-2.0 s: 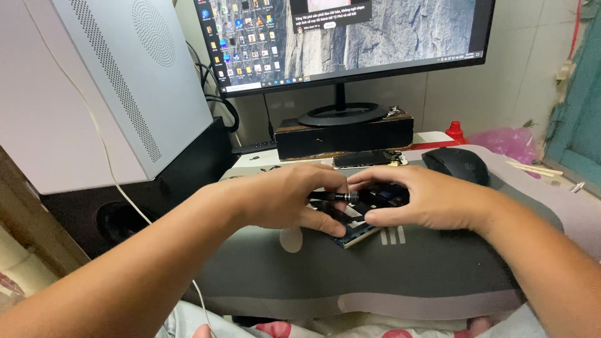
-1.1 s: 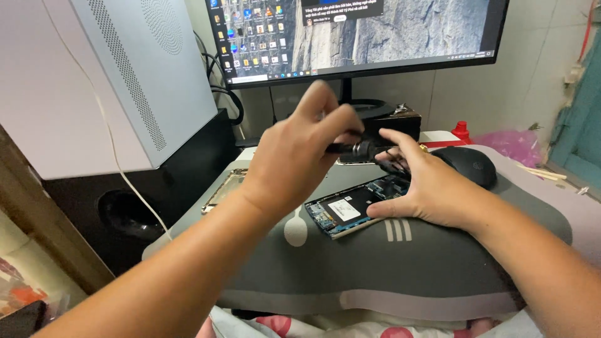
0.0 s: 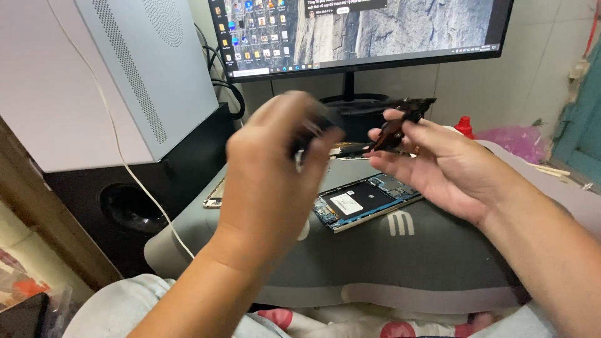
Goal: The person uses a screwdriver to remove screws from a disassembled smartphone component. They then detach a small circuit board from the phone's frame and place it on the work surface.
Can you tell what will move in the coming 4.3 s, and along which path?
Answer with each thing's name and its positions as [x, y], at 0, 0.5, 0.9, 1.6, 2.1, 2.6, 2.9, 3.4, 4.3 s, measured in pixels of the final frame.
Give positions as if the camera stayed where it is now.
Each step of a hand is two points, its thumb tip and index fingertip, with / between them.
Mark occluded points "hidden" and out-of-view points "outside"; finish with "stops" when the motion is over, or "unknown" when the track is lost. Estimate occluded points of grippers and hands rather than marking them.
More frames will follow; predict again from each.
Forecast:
black precision screwdriver: [308, 133] [347, 217] [340, 224] [333, 223] [351, 153] [329, 134] [326, 140] [323, 138] [331, 134]
black plastic phone midframe: [371, 139] [389, 160] [387, 160] [383, 158] [379, 185] [375, 182] [375, 184] [376, 188] [390, 193]
blue camera lens and button cover: hidden [412, 128] [410, 128] [402, 128] [372, 132] [368, 133] [366, 135] [364, 142] [372, 148]
left hand: [331, 133]/[321, 130] [346, 214]/[355, 200] [338, 220]/[352, 204] [339, 233]/[353, 204] [371, 168]/[364, 143] [364, 146]/[330, 126] [355, 139]/[351, 166] [355, 142]/[344, 162] [361, 138]/[359, 146]
right hand: [405, 124]/[386, 118] [427, 129]/[401, 98] [412, 144]/[396, 98] [406, 136]/[394, 99] [386, 138]/[378, 143] [372, 144]/[369, 147] [373, 135]/[369, 143] [369, 143]/[371, 152] [373, 137]/[368, 144]

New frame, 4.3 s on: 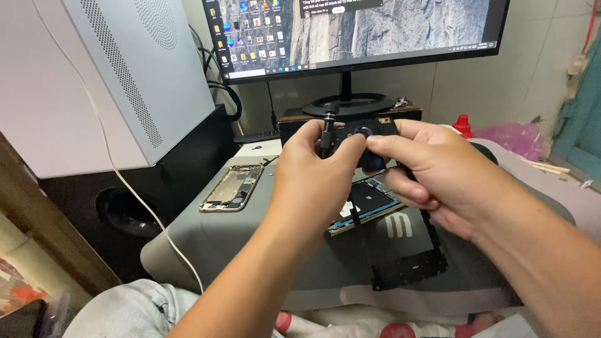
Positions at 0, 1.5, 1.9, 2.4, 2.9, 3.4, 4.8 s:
black precision screwdriver: [327, 136] [313, 155] [311, 153] [307, 148] [295, 142] [299, 140] [300, 113]
black plastic phone midframe: [387, 195] [396, 227] [391, 224] [385, 225] [381, 213] [386, 218] [379, 166]
blue camera lens and button cover: [368, 150] [361, 173] [364, 173] [366, 179] [359, 169] [353, 172] [332, 120]
left hand: [357, 140]/[355, 148] [332, 160]/[351, 159] [330, 158]/[343, 158] [343, 154]/[356, 153] [332, 148]/[338, 140] [334, 139]/[320, 158] [322, 94]/[320, 132]
right hand: [369, 139]/[364, 146] [367, 161]/[366, 161] [367, 161]/[359, 166] [375, 198]/[388, 175] [367, 181]/[347, 172] [367, 179]/[373, 165] [373, 131]/[337, 143]

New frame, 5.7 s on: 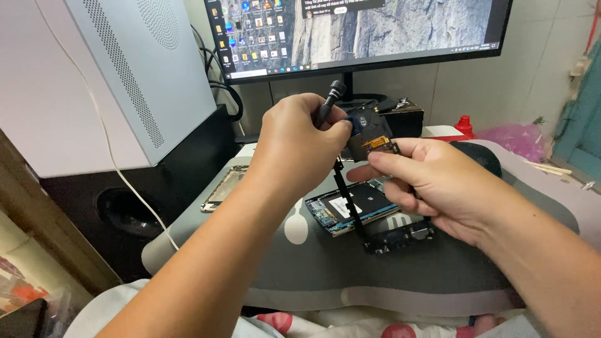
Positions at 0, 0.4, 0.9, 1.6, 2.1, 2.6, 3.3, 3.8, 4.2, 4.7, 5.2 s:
black precision screwdriver: [325, 109] [329, 115] [330, 109] [335, 117] [335, 117] [353, 113] [331, 87] [314, 151] [375, 122] [395, 115] [420, 120]
black plastic phone midframe: [377, 182] [379, 185] [381, 190] [382, 192] [382, 194] [390, 194] [402, 182] [409, 175] [403, 182] [403, 180] [403, 175]
small circuit board with orange flex cable: [364, 146] [364, 150] [361, 151] [358, 157] [360, 156] [374, 153] [377, 118] [341, 172] hidden hidden hidden
left hand: [340, 122]/[343, 133] [343, 126]/[344, 132] [342, 123]/[345, 132] [340, 121]/[339, 126] [346, 123]/[345, 135] [369, 142]/[363, 138] [375, 111]/[355, 108] [340, 163]/[334, 165] [394, 137]/[389, 137] [387, 129]/[377, 145] [419, 128]/[392, 125]
right hand: [370, 155]/[360, 170] [374, 156]/[364, 183] [373, 160]/[365, 183] [368, 163]/[360, 188] [373, 159]/[361, 188] [382, 166]/[369, 184] [400, 141]/[403, 182] [404, 143]/[397, 172] [394, 151]/[388, 181] [395, 157]/[394, 156] [399, 113]/[405, 135]

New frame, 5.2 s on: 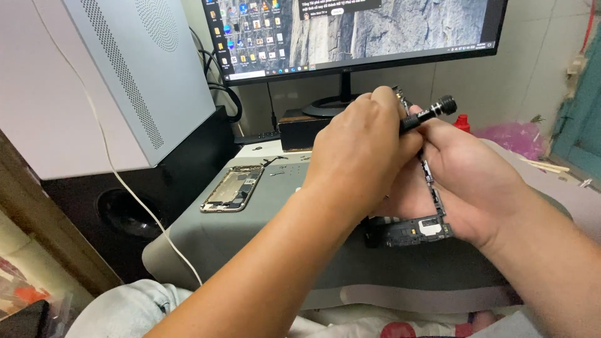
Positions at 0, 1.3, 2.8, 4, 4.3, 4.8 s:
black precision screwdriver: [416, 119] [318, 177] [330, 170] [341, 147] [342, 140] [332, 151]
black plastic phone midframe: [399, 174] [426, 176] [408, 196] stops
small circuit board with orange flex cable: hidden [342, 194] [344, 193] [370, 166] [373, 158] [381, 145]
left hand: [415, 127]/[388, 125] [348, 202]/[316, 198] [338, 187]/[333, 193] [356, 154]/[363, 153] [357, 144]/[366, 150] [344, 159]/[348, 165]
right hand: [395, 112]/[400, 134] [428, 169]/[414, 142] [413, 173]/[405, 173] [378, 158]/[372, 154] [373, 169]/[367, 156] [388, 141]/[387, 145]

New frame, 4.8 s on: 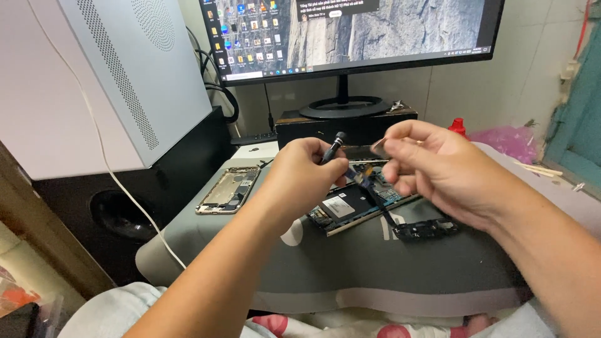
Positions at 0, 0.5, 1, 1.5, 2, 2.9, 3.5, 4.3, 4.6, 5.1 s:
black precision screwdriver: [330, 153] [329, 138] [339, 139] [294, 116] [331, 166] [247, 134] [267, 129] [239, 137] [277, 142] [325, 167]
blue camera lens and button cover: [354, 175] [359, 165] [361, 157] [349, 178] [338, 198] [344, 203] [344, 203] [344, 203] [344, 203] [348, 177]
small circuit board with orange flex cable: [378, 147] [377, 155] [368, 159] [362, 166] [376, 144] [382, 145] [377, 147] hidden hidden hidden
left hand: [342, 162]/[345, 167] [343, 146]/[349, 151] [360, 140]/[357, 167] [311, 124]/[313, 134] [344, 172]/[333, 186] [261, 148]/[259, 155] [282, 138]/[278, 149] [251, 146]/[240, 158] [292, 155]/[286, 161] [342, 178]/[322, 194]
right hand: [386, 144]/[384, 148] [394, 159]/[378, 155] [374, 151]/[374, 172] [372, 163]/[374, 173] [385, 142]/[376, 160] [388, 153]/[378, 133] [382, 153]/[381, 145] [378, 185]/[399, 168] [378, 192]/[398, 169] [385, 161]/[384, 159]

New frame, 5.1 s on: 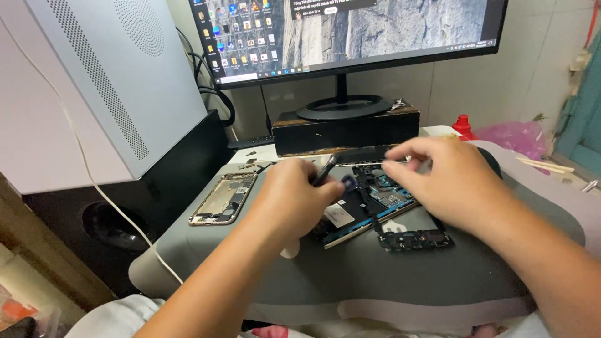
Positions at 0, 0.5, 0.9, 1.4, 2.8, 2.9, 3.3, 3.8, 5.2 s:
black precision screwdriver: [322, 174] [354, 165] [346, 162] [319, 163] [349, 136] [348, 137] [338, 127] [338, 129] [356, 144]
black plastic phone midframe: [398, 205] [398, 205] [398, 205] [400, 205] [392, 198] [391, 198] [383, 203] [382, 201] [387, 199]
blue camera lens and button cover: [347, 184] [382, 170] [377, 167] [337, 168] [375, 164] [376, 164] [373, 157] stops
left hand: [341, 185]/[320, 203] [377, 176]/[372, 195] [373, 174]/[368, 178] [335, 169]/[335, 173] [379, 149]/[376, 148] [372, 150]/[374, 148] [365, 141]/[362, 149] [367, 140]/[357, 138] [363, 158]/[362, 145]
right hand: [386, 166]/[386, 162] [379, 150]/[383, 191] [375, 149]/[385, 193] [415, 183]/[405, 165] [382, 149]/[372, 154] [382, 144]/[371, 156] [387, 137]/[366, 157] [381, 142]/[360, 160] [381, 166]/[379, 167]

